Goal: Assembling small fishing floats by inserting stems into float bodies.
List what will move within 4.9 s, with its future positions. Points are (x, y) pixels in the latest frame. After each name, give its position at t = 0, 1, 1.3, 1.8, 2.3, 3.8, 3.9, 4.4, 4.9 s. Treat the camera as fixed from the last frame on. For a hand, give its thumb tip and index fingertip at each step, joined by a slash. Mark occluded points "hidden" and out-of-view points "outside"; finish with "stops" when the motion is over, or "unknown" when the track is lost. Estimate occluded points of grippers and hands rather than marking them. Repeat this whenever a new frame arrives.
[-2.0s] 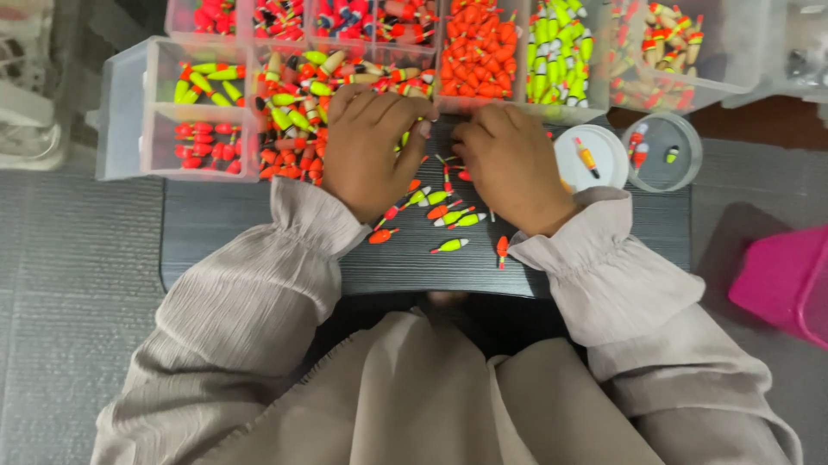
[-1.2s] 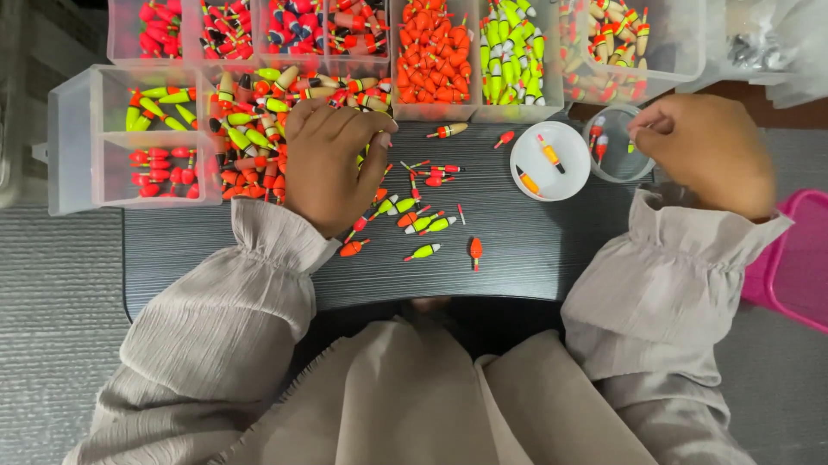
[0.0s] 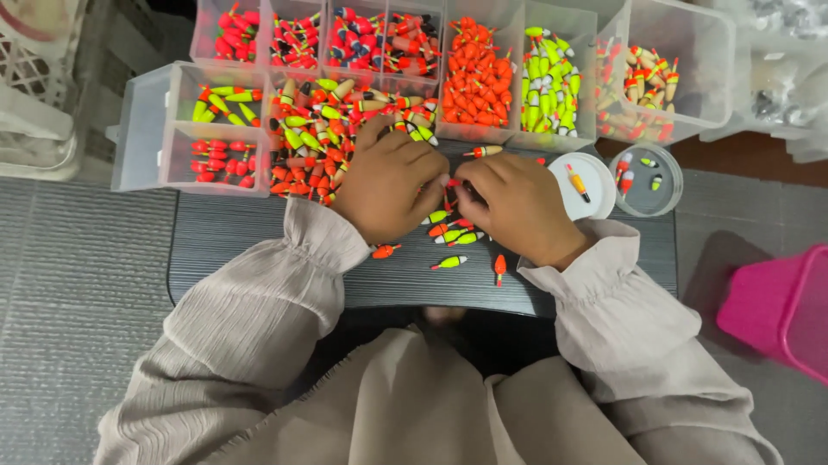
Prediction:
small red and black float: hidden (462, 197) (462, 197) (462, 197) (462, 197) (462, 197) (462, 197) (455, 192) (453, 173)
left hand: (448, 177)/(439, 172) (454, 174)/(443, 170) (451, 168)/(446, 162) (452, 167)/(450, 165) (454, 167)/(448, 163) (328, 113)/(339, 119) (312, 67)/(294, 41) (402, 125)/(398, 101) (446, 168)/(432, 165)
right hand: (462, 185)/(459, 173) (462, 170)/(458, 187) (474, 161)/(467, 184) (469, 167)/(462, 191) (468, 171)/(466, 177) (470, 169)/(469, 151) (469, 165)/(468, 147) (464, 192)/(463, 184) (457, 180)/(458, 165)

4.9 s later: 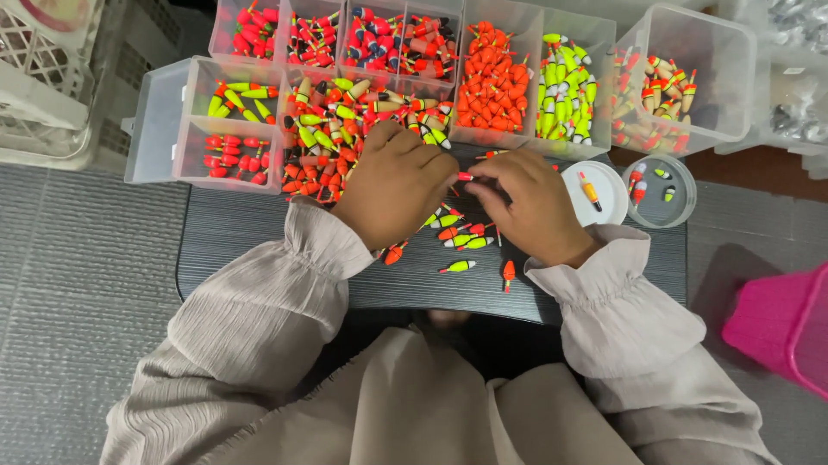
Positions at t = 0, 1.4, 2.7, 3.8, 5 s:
yellow float with white tip: hidden hidden hidden (442, 207) (458, 176)
left hand: (459, 172)/(444, 168) (461, 170)/(451, 166) (457, 168)/(452, 163) (391, 100)/(386, 85) (466, 182)/(452, 163)
right hand: (469, 183)/(471, 169) (470, 181)/(475, 167) (473, 180)/(476, 165) (457, 210)/(454, 200) (480, 174)/(475, 181)

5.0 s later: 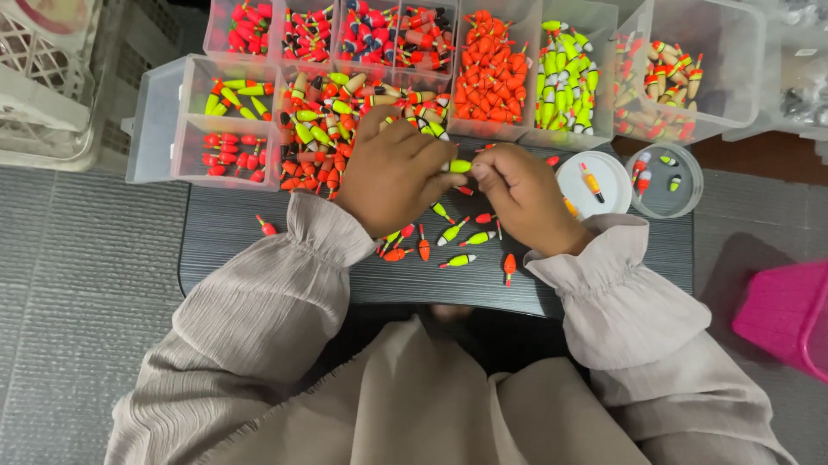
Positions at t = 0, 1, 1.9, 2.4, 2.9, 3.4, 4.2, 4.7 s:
left hand: (465, 173)/(450, 154) (469, 166)/(459, 150) (457, 154)/(462, 152) (470, 165)/(470, 152) (474, 161)/(470, 151) (467, 162)/(461, 146) (462, 156)/(462, 145) (468, 160)/(469, 148)

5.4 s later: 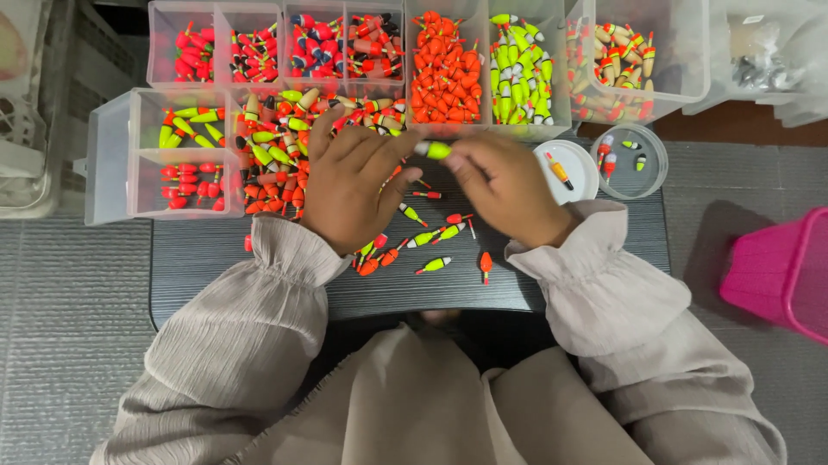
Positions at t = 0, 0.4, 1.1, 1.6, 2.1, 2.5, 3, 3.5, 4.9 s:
yellow float with white tip: (433, 151) (515, 120) hidden hidden hidden hidden hidden hidden hidden
small red and black float: (431, 195) (431, 195) (429, 177) (429, 171) (429, 172) (428, 172) (428, 175) (430, 172) hidden
left hand: (416, 164)/(420, 131) (409, 158)/(415, 132) (420, 174)/(412, 171) (420, 169)/(414, 166) (419, 170)/(413, 166) (420, 169)/(414, 165) (421, 172)/(415, 169) (418, 170)/(414, 167) (229, 100)/(231, 78)
right hand: (452, 155)/(448, 156) (516, 121)/(510, 104) (433, 179)/(430, 169) (433, 176)/(434, 161) (437, 170)/(435, 163) (435, 169)/(438, 164) (437, 170)/(439, 172) (436, 174)/(435, 166) (421, 185)/(426, 181)

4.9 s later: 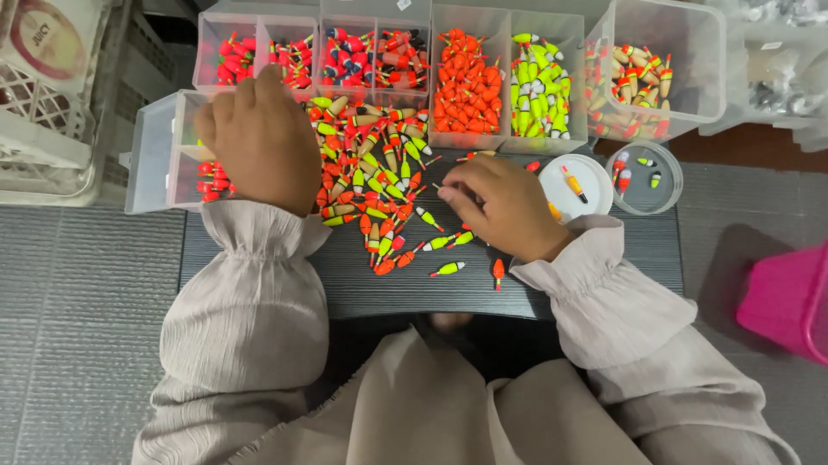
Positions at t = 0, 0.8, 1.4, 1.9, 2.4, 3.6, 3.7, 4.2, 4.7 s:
yellow float with white tip: (427, 217) (439, 189) (442, 180) stops
left hand: (271, 104)/(274, 85) (441, 189)/(425, 182) (442, 180)/(430, 172) (445, 180)/(438, 165) (447, 184)/(437, 166) (444, 179)/(443, 168) (449, 182)/(445, 163) (440, 174)/(438, 163) (441, 175)/(440, 164)
right hand: (443, 192)/(448, 189) (438, 195)/(438, 181) (455, 184)/(447, 180) stops

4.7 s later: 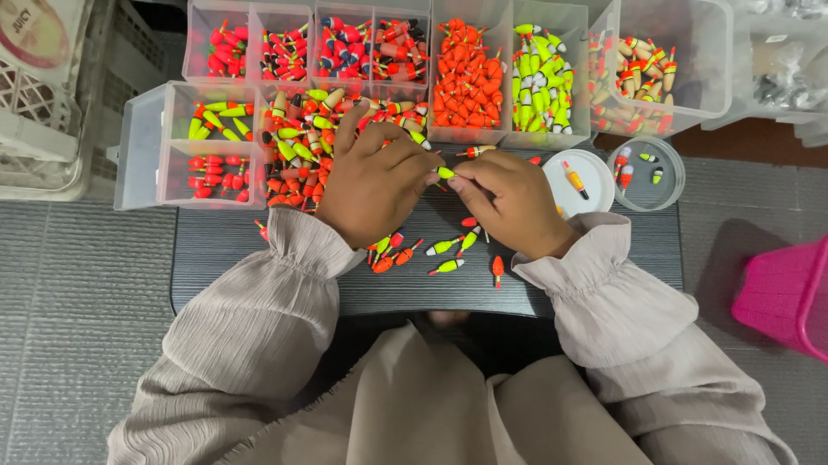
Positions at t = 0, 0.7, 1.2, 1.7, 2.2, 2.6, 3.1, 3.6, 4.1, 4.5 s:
yellow float with white tip: (444, 172) (443, 171) (493, 128) hidden hidden hidden hidden hidden hidden hidden
left hand: (440, 169)/(439, 158) (444, 173)/(440, 154) (442, 171)/(442, 141) (388, 245)/(365, 205) (482, 295)/(422, 223) (466, 247)/(407, 183) (454, 178)/(435, 177) (452, 178)/(437, 172) (451, 180)/(442, 170) (458, 185)/(449, 172)
right hand: (456, 178)/(450, 177) (456, 175)/(451, 175) (500, 141)/(504, 138) (448, 237)/(445, 216) (424, 247)/(433, 236) (449, 206)/(443, 195) (460, 184)/(461, 172) (459, 182)/(455, 178) (463, 180)/(460, 179) (470, 176)/(466, 195)

